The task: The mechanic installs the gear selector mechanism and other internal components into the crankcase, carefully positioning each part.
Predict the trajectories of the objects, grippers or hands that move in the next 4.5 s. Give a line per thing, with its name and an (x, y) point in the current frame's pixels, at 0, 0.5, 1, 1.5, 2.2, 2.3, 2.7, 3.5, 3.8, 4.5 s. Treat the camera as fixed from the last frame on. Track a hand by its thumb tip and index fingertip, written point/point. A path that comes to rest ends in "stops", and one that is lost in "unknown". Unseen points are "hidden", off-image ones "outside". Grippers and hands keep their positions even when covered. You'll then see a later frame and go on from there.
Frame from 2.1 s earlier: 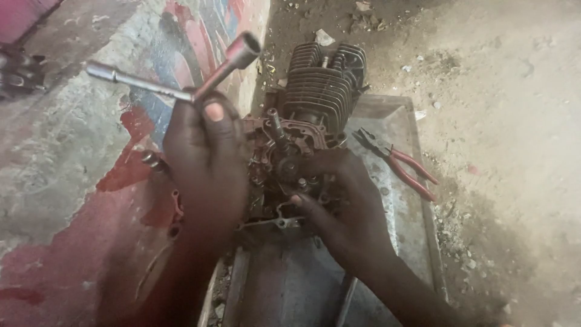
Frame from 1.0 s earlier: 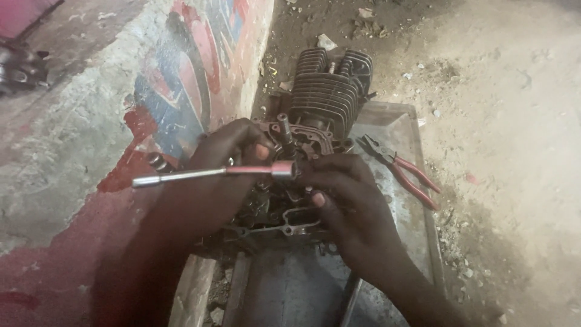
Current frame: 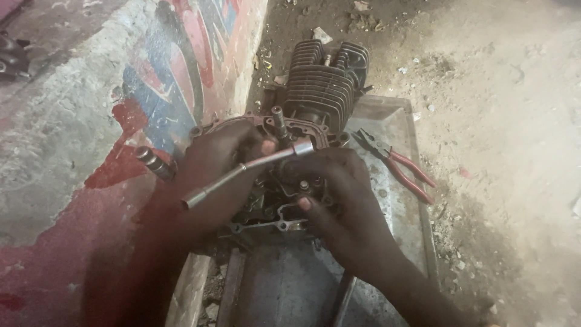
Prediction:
Y-shaped socket wrench: (243, 167) (245, 174) (251, 188) (253, 193) (255, 192) (256, 192) (254, 189) (247, 178) (289, 201) (271, 121)
small metal bolt: hidden hidden hidden hidden hidden hidden hidden hidden (344, 185) (373, 161)
left hand: (271, 139)/(271, 165) (272, 140)/(268, 170) (275, 169)/(274, 169) (273, 175)/(279, 178) (282, 172)/(275, 175) (276, 174)/(277, 175) (271, 173)/(277, 174) (296, 144)/(299, 148) (331, 193)/(335, 182) (268, 132)/(279, 137)
right hand: (300, 197)/(293, 179) (309, 191)/(300, 180) (312, 193)/(296, 177) (316, 190)/(303, 180) (313, 190)/(302, 182) (314, 188)/(297, 182) (311, 191)/(303, 177) (366, 172)/(354, 162) (327, 199)/(343, 184) (364, 161)/(370, 161)

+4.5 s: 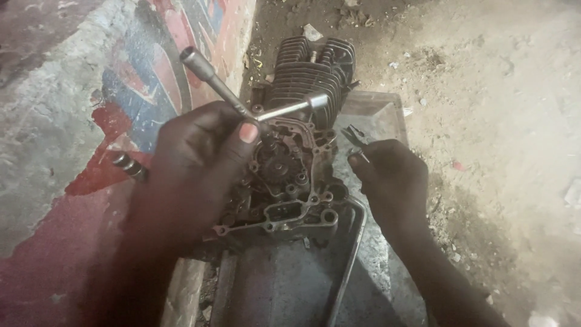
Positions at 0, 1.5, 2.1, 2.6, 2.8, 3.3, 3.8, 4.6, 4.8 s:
Y-shaped socket wrench: (256, 119) (270, 121) (302, 122) (299, 119) (294, 114) (304, 115) (310, 110) (303, 116) (294, 118)
left hand: (253, 131)/(265, 136) (286, 129)/(283, 130) (303, 130)/(326, 131) (312, 135)/(303, 125) (294, 137)/(314, 139) (309, 143)/(306, 125) (290, 147)/(306, 106) (304, 148)/(305, 123) (301, 142)/(303, 131)
right hand: (354, 157)/(360, 156) (346, 180)/(347, 176) (346, 179)/(348, 181) (330, 198)/(321, 197) (311, 212)/(312, 198) (311, 209)/(311, 199) stops

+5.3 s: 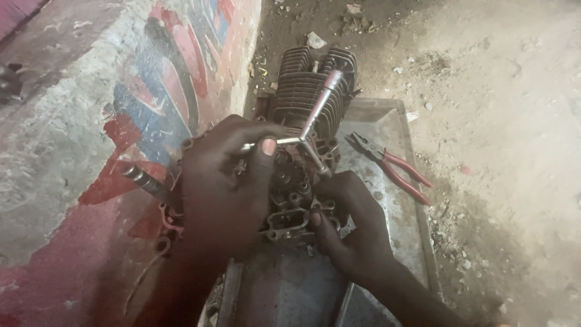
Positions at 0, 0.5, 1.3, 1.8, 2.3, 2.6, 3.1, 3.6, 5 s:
Y-shaped socket wrench: (302, 139) (273, 123) (319, 201) (312, 162) (273, 122) (280, 125) (291, 124) (280, 118) (288, 131)
left hand: (264, 136)/(286, 130) (225, 110)/(237, 117) (297, 139)/(307, 181) (318, 171)/(329, 177) (272, 126)/(283, 108) (280, 128)/(290, 108) (288, 119)/(316, 129) (278, 134)/(290, 95) (294, 149)/(309, 131)
right hand: (314, 210)/(314, 201) (318, 209)/(315, 198) (316, 199)/(322, 191) (330, 200)/(314, 183) (327, 205)/(315, 199) (328, 204)/(316, 200) (327, 203)/(317, 200) (324, 202)/(313, 198) (327, 204)/(314, 196)

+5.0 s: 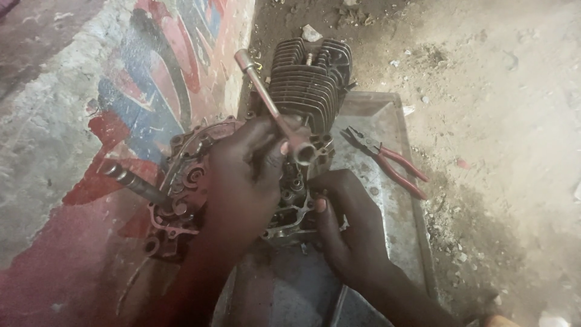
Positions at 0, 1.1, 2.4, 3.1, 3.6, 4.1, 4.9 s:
Y-shaped socket wrench: (281, 125) (286, 115) (289, 114) (275, 112) (282, 123) (274, 114) (280, 118)
left hand: (288, 144)/(303, 125) (292, 139)/(293, 128) (287, 141)/(307, 128) (281, 138)/(301, 130) (302, 141)/(290, 132) (283, 129)/(298, 125) (293, 138)/(290, 130)

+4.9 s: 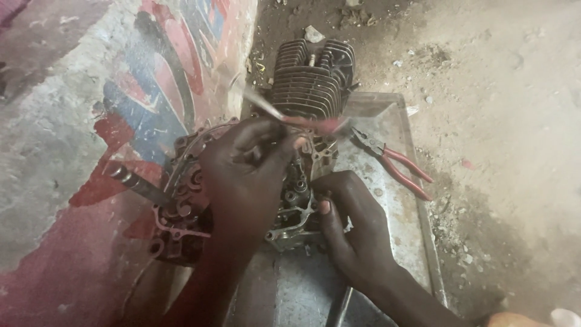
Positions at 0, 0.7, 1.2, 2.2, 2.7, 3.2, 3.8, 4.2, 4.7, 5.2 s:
Y-shaped socket wrench: (283, 119) (280, 115) (282, 115) (289, 121) (277, 116) (278, 117) (304, 129) (279, 129) (283, 128) (271, 120)
left hand: (296, 139)/(293, 132) (295, 138)/(295, 129) (289, 133)/(306, 124) (294, 138)/(293, 136) (284, 135)/(309, 130) (284, 132)/(298, 134) (305, 150)/(300, 142) (295, 138)/(299, 133) (292, 137)/(297, 134) (295, 136)/(279, 132)

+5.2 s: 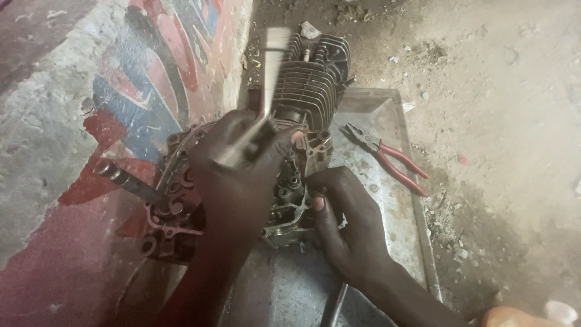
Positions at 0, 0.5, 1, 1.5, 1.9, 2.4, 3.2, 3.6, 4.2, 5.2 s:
Y-shaped socket wrench: (265, 117) (283, 114) (278, 105) (265, 109) (275, 110) (320, 144) (392, 179) (391, 178) (376, 188) (369, 175)
left hand: (290, 133)/(273, 129) (287, 134)/(259, 131) (280, 132)/(297, 116) (281, 130)/(288, 118) (289, 135)/(288, 127) (330, 160)/(335, 162) (291, 153)/(304, 132) (286, 134)/(291, 113) (357, 175)/(355, 177) (294, 205)/(288, 177)
right hand: (319, 196)/(305, 190) (319, 198)/(307, 189) (318, 198)/(305, 192) (317, 198)/(306, 192) (318, 198)/(306, 191) (323, 198)/(313, 182) (346, 183)/(330, 194) (351, 179)/(335, 189) (356, 186)/(336, 194) (389, 189)/(353, 182)

